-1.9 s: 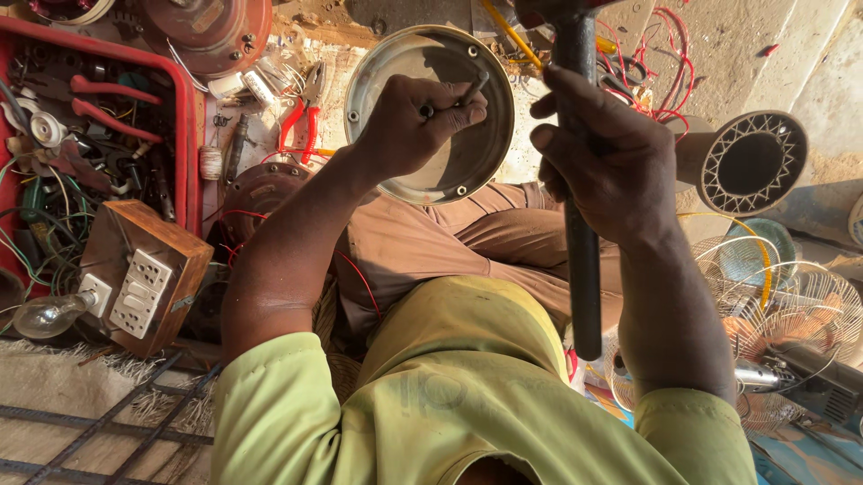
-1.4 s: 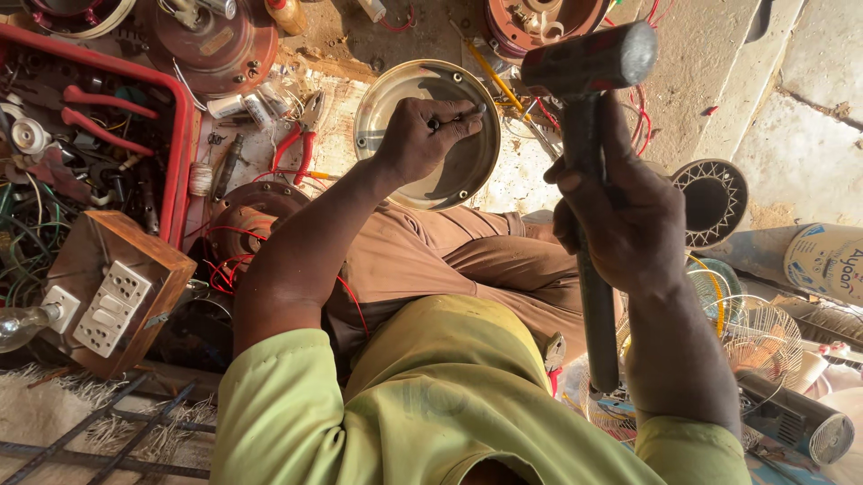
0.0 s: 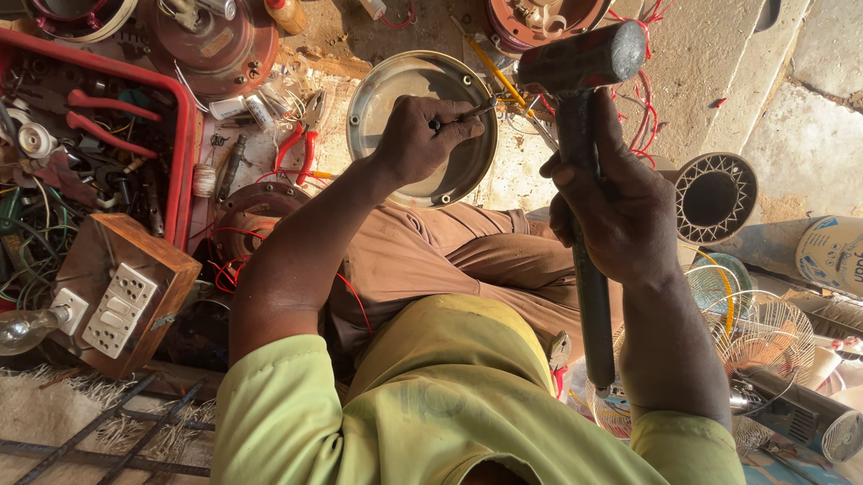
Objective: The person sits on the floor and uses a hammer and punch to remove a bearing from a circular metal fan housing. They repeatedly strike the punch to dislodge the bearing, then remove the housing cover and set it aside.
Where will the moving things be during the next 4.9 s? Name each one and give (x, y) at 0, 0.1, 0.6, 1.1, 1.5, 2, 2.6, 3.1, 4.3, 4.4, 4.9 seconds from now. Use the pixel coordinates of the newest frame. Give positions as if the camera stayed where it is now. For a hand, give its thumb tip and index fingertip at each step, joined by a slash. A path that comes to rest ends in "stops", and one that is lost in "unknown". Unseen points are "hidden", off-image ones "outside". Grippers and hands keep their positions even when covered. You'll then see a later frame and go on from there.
black-handled hammer: (583, 186) (584, 185) (593, 216) (623, 171) (555, 162) (559, 186) (514, 192) (548, 201) (612, 229) (593, 207) (509, 181)
steel punch rod: (472, 113) (472, 111) (476, 114) (439, 78) (494, 108) (524, 147) (490, 147) (478, 146) (467, 104) (478, 100) (473, 132)
round grey metal fan housing cover: (422, 129) (420, 128) (420, 128) (402, 109) (438, 141) (429, 178) (426, 181) (424, 180) (429, 148) (431, 145) (393, 186)
metal shaft with bearing: (436, 124) (435, 123) (438, 125) (433, 146) (430, 161) (427, 179) (436, 166) (440, 158) hidden hidden hidden
left hand: (476, 130)/(474, 114) (477, 131)/(476, 116) (479, 128)/(474, 111) (466, 116)/(455, 121) (498, 129)/(475, 138) (492, 146)/(483, 143) (484, 168)/(481, 136) (478, 166)/(477, 158) (472, 124)/(468, 124) (482, 122)/(475, 126) (444, 139)/(441, 149)
right hand: (567, 176)/(600, 97) (568, 175)/(602, 94) (570, 182)/(592, 92) (614, 194)/(636, 128) (512, 141)/(530, 80) (549, 131)/(545, 128) (491, 145)/(488, 143) (517, 166)/(545, 107) (588, 206)/(614, 142) (561, 183)/(576, 125) (497, 108)/(491, 117)

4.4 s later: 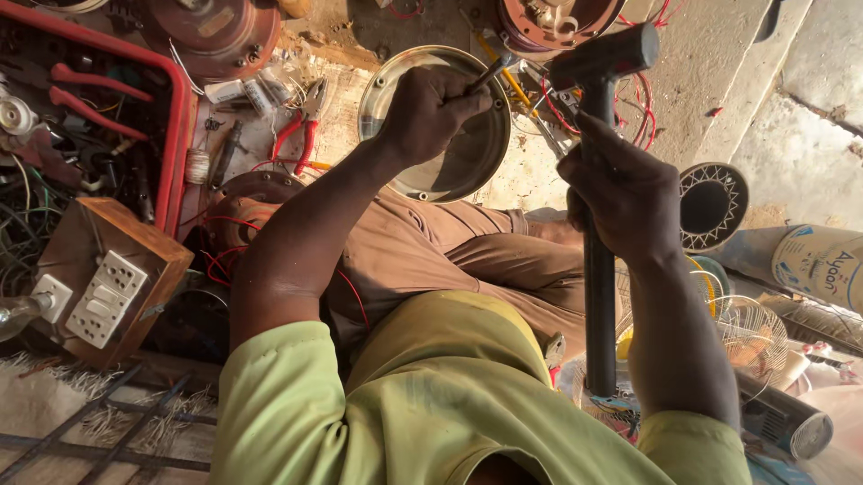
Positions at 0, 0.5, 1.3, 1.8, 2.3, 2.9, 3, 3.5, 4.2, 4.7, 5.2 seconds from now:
black-handled hammer: (599, 189) (513, 163) (582, 191) (589, 178) (573, 202) (557, 223) (562, 229) (580, 235) (572, 205) (525, 153) (518, 133)
steel punch rod: (483, 79) (477, 113) (556, 155) (571, 131) (548, 165) (538, 179) (541, 182) (555, 183) (542, 154) (500, 107) (499, 93)
round grey metal fan housing cover: (434, 124) (394, 166) (403, 172) (411, 125) (418, 122) (425, 96) (425, 96) (425, 96) (436, 84) (448, 83) (446, 69)
metal shaft with bearing: hidden hidden (408, 134) (425, 97) (420, 88) (427, 73) (427, 73) (427, 73) (427, 73) (427, 73) (457, 57)
left hand: (486, 103)/(479, 107) (446, 120)/(443, 130) (443, 125)/(439, 127) (464, 87)/(456, 95) (451, 81)/(445, 98) (393, 132)/(359, 109) (387, 122)/(365, 88) (368, 158)/(356, 141) (394, 110)/(374, 70) (411, 101)/(421, 48) (492, 119)/(491, 78)
right hand: (567, 163)/(584, 104) (503, 88)/(496, 98) (611, 124)/(605, 122) (626, 111)/(610, 106) (593, 149)/(578, 145) (569, 169)/(565, 173) (573, 174)/(570, 174) (591, 185)/(588, 177) (567, 163)/(564, 155) (507, 113)/(505, 106) (503, 105)/(499, 97)

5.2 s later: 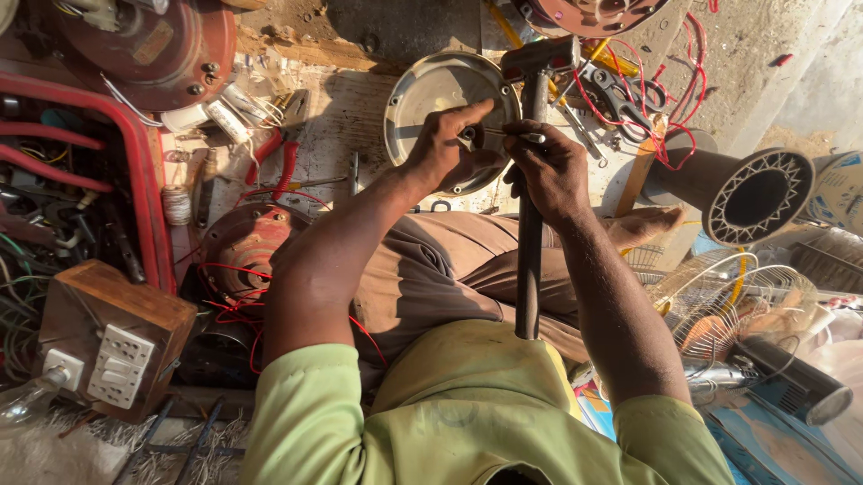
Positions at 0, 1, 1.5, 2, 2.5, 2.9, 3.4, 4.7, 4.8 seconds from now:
black-handled hammer: (533, 175) (561, 263) (578, 306) (626, 228) (550, 195) (555, 195) (632, 203) (565, 194) (547, 188)
steel punch rod: (510, 133) (470, 121) (457, 144) (456, 79) (506, 134) (512, 135) (481, 120) (472, 125) (481, 129)
round grey metal fan housing cover: (452, 124) (428, 148) (414, 186) (403, 166) (429, 185) (432, 188) (412, 172) (419, 179) (423, 182)
metal shaft with bearing: (467, 135) (433, 161) hidden hidden hidden hidden (429, 182) hidden hidden
left hand: (502, 157)/(500, 114) (478, 132)/(477, 113) (470, 115)/(462, 121) (472, 109)/(460, 127) (510, 160)/(492, 163) (515, 160)/(508, 154) (483, 140)/(485, 128) (485, 138)/(469, 149) (493, 143)/(481, 155)
right hand: (514, 147)/(510, 136) (532, 238)/(548, 164) (560, 235)/(562, 183) (601, 202)/(621, 147) (516, 134)/(511, 127) (526, 140)/(520, 132) (598, 203)/(647, 116) (523, 180)/(546, 103) (503, 162)/(514, 106)

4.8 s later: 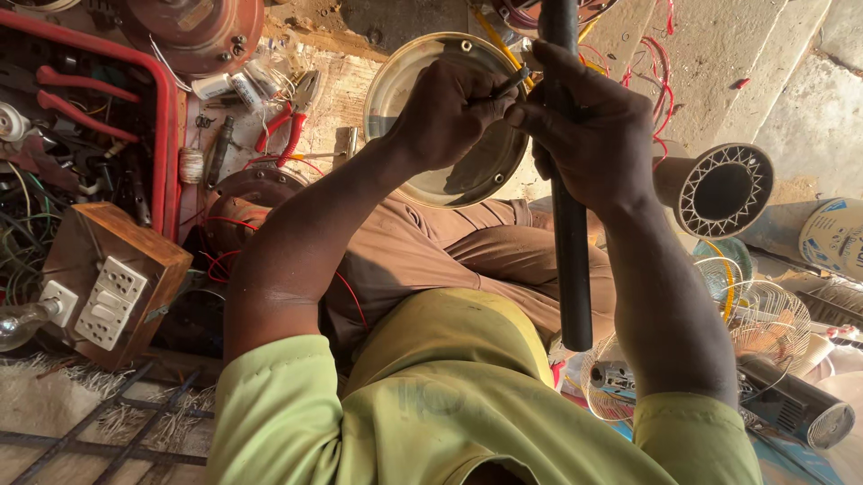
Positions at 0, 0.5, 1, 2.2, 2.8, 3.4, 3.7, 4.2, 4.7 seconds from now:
black-handled hammer: (566, 141) (562, 141) (840, 329) (588, 142) (540, 133) (661, 141) (753, 161) (601, 217) (546, 225)
steel punch rod: (502, 88) (518, 85) (509, 81) (486, 69) (496, 81) (497, 74) (498, 74) (436, 18) (321, 118)
round grey metal fan housing cover: (446, 120) (452, 123) (451, 120) (438, 117) (448, 124) (443, 114) (441, 108) (399, 70) (396, 72)
left hand: (512, 102)/(499, 115) (526, 107)/(531, 99) (510, 95)/(508, 95) (496, 89)/(488, 98) (508, 97)/(510, 97) (501, 91)/(498, 91) (502, 90)/(492, 90) outside (243, 69)/(264, 68)
right hand: (524, 112)/(538, 57) (536, 83)/(536, 69) (692, 184)/(764, 93) (560, 125)/(576, 63) (504, 88)/(499, 62) (621, 142)/(681, 40) (601, 173)/(609, 161) (573, 189)/(593, 138) (525, 209)/(539, 174)

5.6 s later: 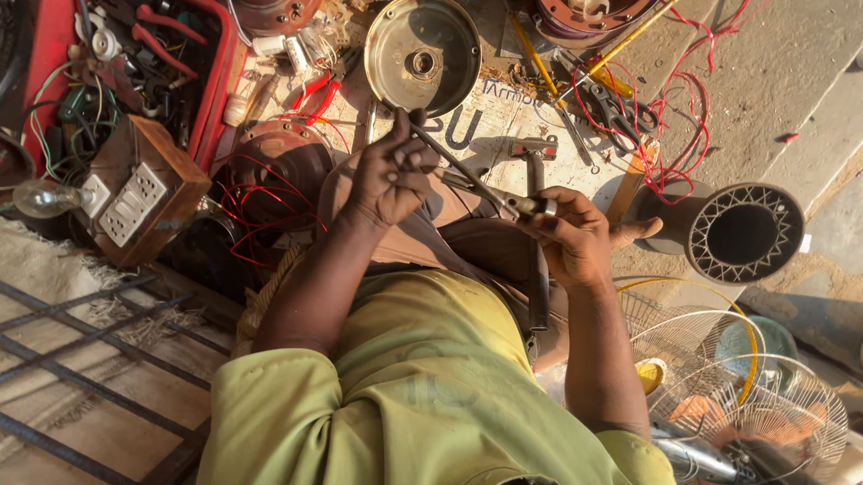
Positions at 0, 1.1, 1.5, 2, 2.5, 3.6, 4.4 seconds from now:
black-handled hammer: (537, 229) (537, 229) (537, 229) (537, 229) (537, 229) (550, 262) (546, 263)
steel punch rod: (445, 155) (267, 103) stops
metal shaft with bearing: (496, 197) (527, 183) (402, 184) (214, 103) (190, 98) (133, 115) (133, 115)
left hand: (393, 116)/(413, 115) (396, 141)/(362, 116) (398, 164)/(406, 163) (189, 115)/(202, 107) (162, 108)/(171, 92) outside outside
right hand: (545, 220)/(550, 197) (562, 214)/(571, 205) (464, 228)/(476, 193) (565, 351)/(581, 332) (462, 454)/(484, 440) (535, 254)/(551, 238) (551, 265)/(563, 264)

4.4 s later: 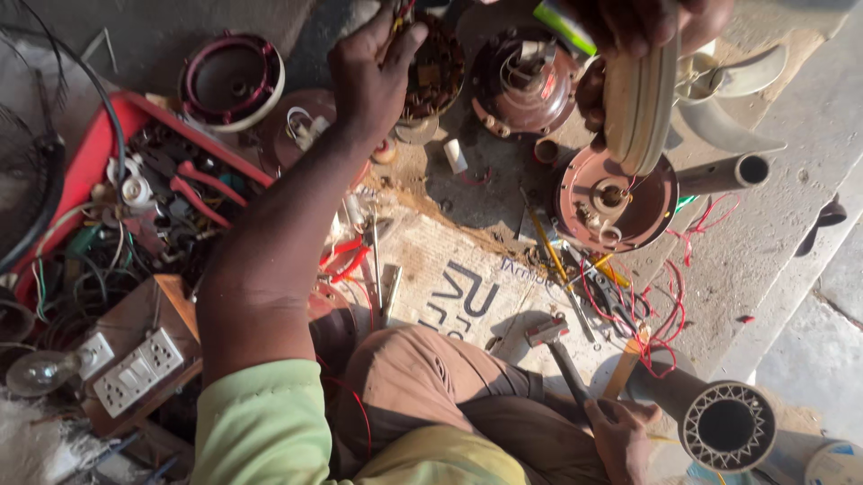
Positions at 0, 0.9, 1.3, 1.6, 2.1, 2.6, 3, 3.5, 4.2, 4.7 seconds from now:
black-handled hammer: (577, 391) (582, 372) (584, 364) stops
copper-wound stator with shaft: (421, 65) (511, 289) (525, 305) (532, 321) (637, 356) (815, 378) (777, 401) (699, 395) (641, 355) (641, 355)
cream and maroon fan housing cover: (231, 82) (231, 82) (231, 82) (231, 82) (231, 82) (231, 82) (231, 82) (211, 60) (191, 36) (192, 17)
left hand: (416, 38)/(406, 18) (543, 177)/(535, 186) (560, 194)/(546, 203) (572, 216)/(558, 217) (663, 367)/(662, 339) (444, 276)/(442, 261) (386, 297)/(384, 291) (264, 173)/(256, 166) (211, 92)/(204, 68) (160, 30)/(172, 28)
right hand: (590, 396)/(600, 394) (544, 342)/(578, 286) (554, 351)/(584, 305) (548, 379)/(583, 325) (585, 342)/(618, 317) (829, 383)/(850, 385) (802, 407)/(844, 429) (687, 364)/(723, 370) (600, 313)/(621, 311) (591, 322)/(605, 318)

